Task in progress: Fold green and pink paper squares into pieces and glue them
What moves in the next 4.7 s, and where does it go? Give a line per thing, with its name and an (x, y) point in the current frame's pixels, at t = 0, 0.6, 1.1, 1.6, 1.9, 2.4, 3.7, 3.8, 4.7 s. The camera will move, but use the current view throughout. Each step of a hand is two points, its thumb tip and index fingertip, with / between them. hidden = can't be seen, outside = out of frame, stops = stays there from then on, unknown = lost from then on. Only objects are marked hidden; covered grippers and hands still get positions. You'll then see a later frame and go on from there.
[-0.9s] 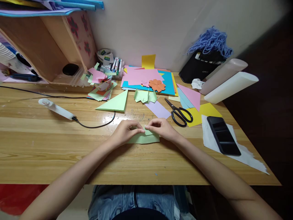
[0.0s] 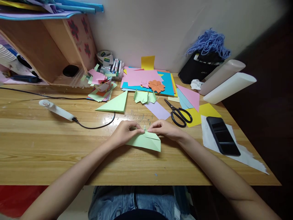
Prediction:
light green origami piece: (146, 140) (144, 140) (145, 135) (144, 132) (145, 134) (144, 135) (147, 137) stops
left hand: (144, 131)/(142, 134) (145, 132)/(142, 135) (143, 131)/(142, 126) (140, 123)/(140, 122) (142, 126)/(140, 121) (143, 129)/(141, 123) (142, 132)/(144, 121) (142, 131)/(144, 120) (145, 131)/(145, 121)
right hand: (149, 133)/(149, 136) (147, 132)/(147, 134) (147, 126)/(150, 129) (146, 126)/(146, 127) (144, 128)/(145, 129) (144, 128)/(144, 129) (144, 130)/(145, 132) (144, 130)/(145, 131) (146, 125)/(146, 130)

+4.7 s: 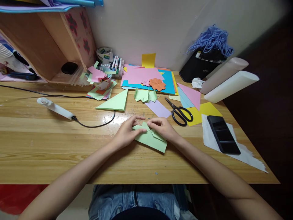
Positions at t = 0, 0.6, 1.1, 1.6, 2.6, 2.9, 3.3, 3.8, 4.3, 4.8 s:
light green origami piece: (149, 137) (145, 132) (146, 134) (146, 134) (146, 135) (147, 136) (146, 138) (146, 137) (147, 139) (148, 139)
left hand: (146, 130)/(145, 120) (142, 125)/(143, 122) (142, 121)/(138, 130) (143, 124)/(141, 127) (143, 128)/(142, 118) (142, 130)/(144, 121) (142, 130)/(141, 123) (140, 132)/(141, 123) stops

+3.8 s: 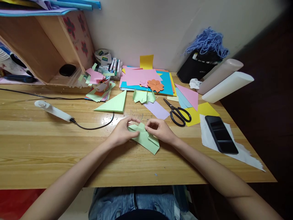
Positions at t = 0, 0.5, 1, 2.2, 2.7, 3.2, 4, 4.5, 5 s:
left hand: (139, 133)/(140, 124) (140, 134)/(141, 123) (140, 134)/(142, 123) (143, 129)/(142, 132) (143, 130)/(140, 135) (143, 131)/(140, 136) (143, 131)/(141, 134) stops

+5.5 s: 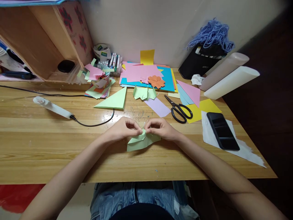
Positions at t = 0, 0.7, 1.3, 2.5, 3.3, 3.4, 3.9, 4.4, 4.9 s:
light green origami piece: (142, 140) (143, 137) (146, 136) (141, 131) (143, 136) (143, 136) (139, 130) (139, 132) (140, 137)
left hand: (142, 133)/(141, 135) (143, 127)/(141, 130) (141, 129)/(142, 131) (144, 123)/(142, 127) (139, 117)/(141, 124) (142, 119)/(142, 125) (141, 121)/(141, 124) (142, 124)/(141, 123) (143, 126)/(137, 129)
right hand: (146, 132)/(146, 133) (144, 128)/(144, 130) (146, 126)/(145, 128) (147, 120)/(148, 121) (149, 124)/(140, 119) (149, 123)/(140, 118) (148, 120)/(145, 120) (146, 120)/(148, 123) (144, 124)/(146, 126)

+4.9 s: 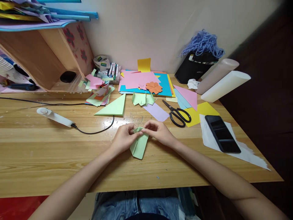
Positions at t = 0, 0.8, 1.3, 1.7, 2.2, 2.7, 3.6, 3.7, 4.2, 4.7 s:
light green origami piece: (140, 143) (138, 145) (135, 138) (139, 130) (140, 125) (139, 132) (139, 126) (140, 127) (139, 128) (138, 129)
left hand: (143, 132)/(137, 135) (143, 132)/(137, 136) (140, 127)/(135, 129) (139, 127)/(134, 121) (140, 126)/(137, 127) (142, 131)/(140, 135) (140, 126)/(142, 126) (140, 126)/(142, 125) (140, 126)/(142, 128) (139, 125)/(140, 130)
right hand: (143, 130)/(145, 132) (144, 131)/(142, 131) (145, 128)/(143, 124) (144, 129)/(148, 131) (149, 123)/(144, 123) (148, 127)/(139, 122) (149, 125)/(141, 117) (149, 125)/(140, 118) (148, 127)/(139, 122) (148, 128)/(139, 122)

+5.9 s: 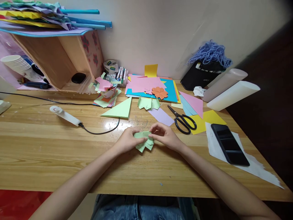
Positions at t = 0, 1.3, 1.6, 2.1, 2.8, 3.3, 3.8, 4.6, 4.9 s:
light green origami piece: (144, 141) (144, 136) (144, 135) (145, 135) (160, 113) stops
creased light green paper square: (120, 110) (120, 110) (120, 110) (120, 110) (122, 108) (126, 103) (147, 134) (144, 128) (145, 129)
left hand: (148, 138)/(143, 141) (147, 134)/(144, 139) (147, 134)/(144, 137) (147, 138)/(146, 133) (119, 118)/(117, 105) (118, 112)/(120, 113) (143, 128)/(142, 121) (141, 134)/(141, 125) (145, 131)/(150, 127)
right hand: (150, 136)/(151, 132) (149, 133)/(151, 138) (147, 141)/(147, 137) (148, 135)/(150, 137) (168, 114)/(167, 111) (155, 130)/(154, 116) (156, 130)/(152, 129) (154, 130)/(155, 137) (155, 125)/(157, 132)

